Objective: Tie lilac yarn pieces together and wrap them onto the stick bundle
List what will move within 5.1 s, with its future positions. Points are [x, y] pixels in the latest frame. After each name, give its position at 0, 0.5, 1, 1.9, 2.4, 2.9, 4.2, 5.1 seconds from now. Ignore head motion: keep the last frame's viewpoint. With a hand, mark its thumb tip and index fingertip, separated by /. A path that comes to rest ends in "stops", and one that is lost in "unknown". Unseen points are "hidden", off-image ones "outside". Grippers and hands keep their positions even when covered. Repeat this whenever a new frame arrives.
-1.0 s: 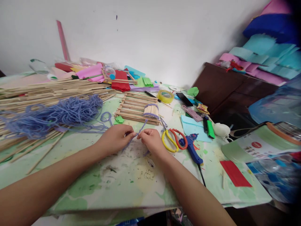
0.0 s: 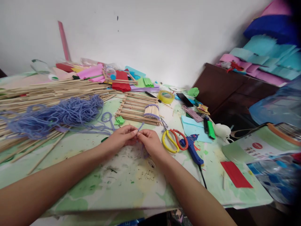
left hand: [139, 129]/[138, 131] [139, 132]/[138, 135] [137, 134]/[137, 138] [135, 128]/[132, 131] [141, 138]/[137, 142] [140, 139]/[138, 144] [140, 140]/[138, 140] [140, 134]/[139, 136]
right hand: [137, 134]/[138, 140] [138, 133]/[138, 139] [139, 135]/[137, 140] [131, 144]/[132, 150] [140, 129]/[145, 138] [141, 129]/[142, 139] [143, 129]/[145, 134] [136, 133]/[138, 138]

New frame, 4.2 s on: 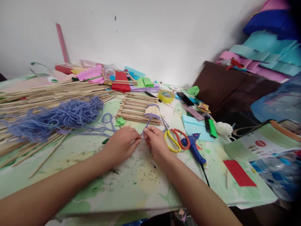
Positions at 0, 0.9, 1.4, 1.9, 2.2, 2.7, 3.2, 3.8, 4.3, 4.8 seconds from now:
short twisted lilac yarn strands: [142, 134] [139, 134] [138, 136] [132, 134] [142, 137] [140, 137] [141, 137] [138, 134] stops
left hand: [141, 140]/[140, 141] [141, 134]/[140, 137] [135, 134]/[135, 139] [138, 131]/[134, 135] [143, 138]/[139, 144] [142, 139]/[139, 143] [142, 140]/[137, 146] [140, 133]/[138, 138] stops
right hand: [144, 129]/[146, 135] [137, 134]/[139, 138] [140, 137]/[139, 142] [132, 144]/[134, 149] [142, 131]/[144, 135] [147, 128]/[149, 117] [141, 133]/[140, 136] [141, 132]/[139, 130] [139, 137]/[138, 142] [139, 137]/[139, 141]

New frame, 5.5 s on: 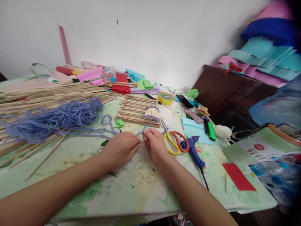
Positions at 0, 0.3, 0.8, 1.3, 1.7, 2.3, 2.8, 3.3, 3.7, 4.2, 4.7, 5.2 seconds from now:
short twisted lilac yarn strands: [142, 137] [139, 135] [137, 135] [135, 136] [133, 134] [136, 134] [136, 136] [139, 136] [142, 139] [137, 136] stops
left hand: [140, 144]/[138, 146] [137, 130]/[136, 128] [140, 134]/[136, 139] [134, 136]/[134, 139] [135, 131]/[133, 134] [135, 134]/[136, 137] [135, 136]/[136, 139] [135, 137]/[133, 140] [141, 152]/[138, 156] [139, 133]/[140, 133] [137, 137]/[137, 139] [135, 133]/[135, 136]
right hand: [144, 132]/[144, 135] [139, 134]/[140, 138] [137, 137]/[135, 143] [138, 138]/[138, 144] [132, 143]/[133, 147] [138, 136]/[136, 139] [137, 138]/[134, 142] [142, 137]/[140, 141] [144, 132]/[143, 135] [138, 137]/[140, 141] stops

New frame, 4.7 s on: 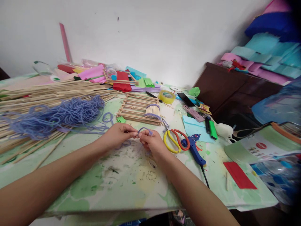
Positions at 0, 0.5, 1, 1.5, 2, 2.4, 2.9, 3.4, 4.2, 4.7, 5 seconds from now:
short twisted lilac yarn strands: [138, 134] [137, 133] [142, 137] [144, 138] [142, 137] [139, 135] [137, 133] [138, 136] [141, 132] [138, 132] [138, 136]
left hand: [138, 134]/[138, 136] [136, 130]/[136, 133] [142, 137]/[138, 140] [141, 143]/[138, 149] [141, 140]/[138, 144] [140, 135]/[134, 141] [139, 133]/[135, 138] [138, 136]/[137, 139] [139, 131]/[139, 130] [140, 134]/[136, 138] [135, 135]/[135, 137]
right hand: [139, 135]/[140, 139] [138, 135]/[140, 140] [140, 133]/[140, 130] [144, 126]/[141, 134] [142, 128]/[141, 139] [138, 137]/[144, 141] [138, 134]/[141, 140] [138, 140]/[138, 144] [143, 130]/[142, 133] [138, 134]/[138, 140] [140, 137]/[139, 143]

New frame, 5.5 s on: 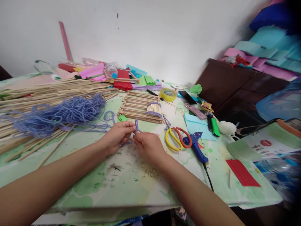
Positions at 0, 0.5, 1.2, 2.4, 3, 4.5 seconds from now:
short twisted lilac yarn strands: [136, 131] [145, 136] [143, 137] [142, 133] [140, 128] [141, 128]
left hand: [139, 127]/[136, 131] [146, 140]/[142, 142] [144, 138]/[140, 143] [140, 136]/[138, 139] [141, 125]/[141, 126] [141, 131]/[139, 135]
right hand: [134, 140]/[135, 146] [145, 127]/[142, 129] [149, 120]/[139, 129] [145, 131]/[143, 135] [140, 131]/[140, 135] [140, 131]/[139, 132]

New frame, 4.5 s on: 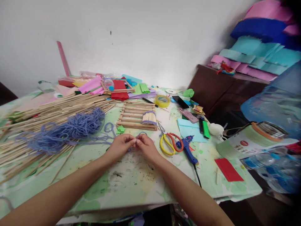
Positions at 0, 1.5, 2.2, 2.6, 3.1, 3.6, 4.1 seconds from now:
left hand: [138, 141]/[136, 145] [136, 142]/[135, 147] [135, 143]/[135, 146] [136, 143]/[135, 145] [137, 142]/[137, 139] [137, 141]/[137, 145] [133, 140]/[135, 142]
right hand: [137, 141]/[136, 141] [136, 143]/[137, 147] [139, 145]/[139, 148] [141, 140]/[141, 146] [142, 138]/[141, 139] [137, 143]/[138, 147] [138, 141]/[137, 146]

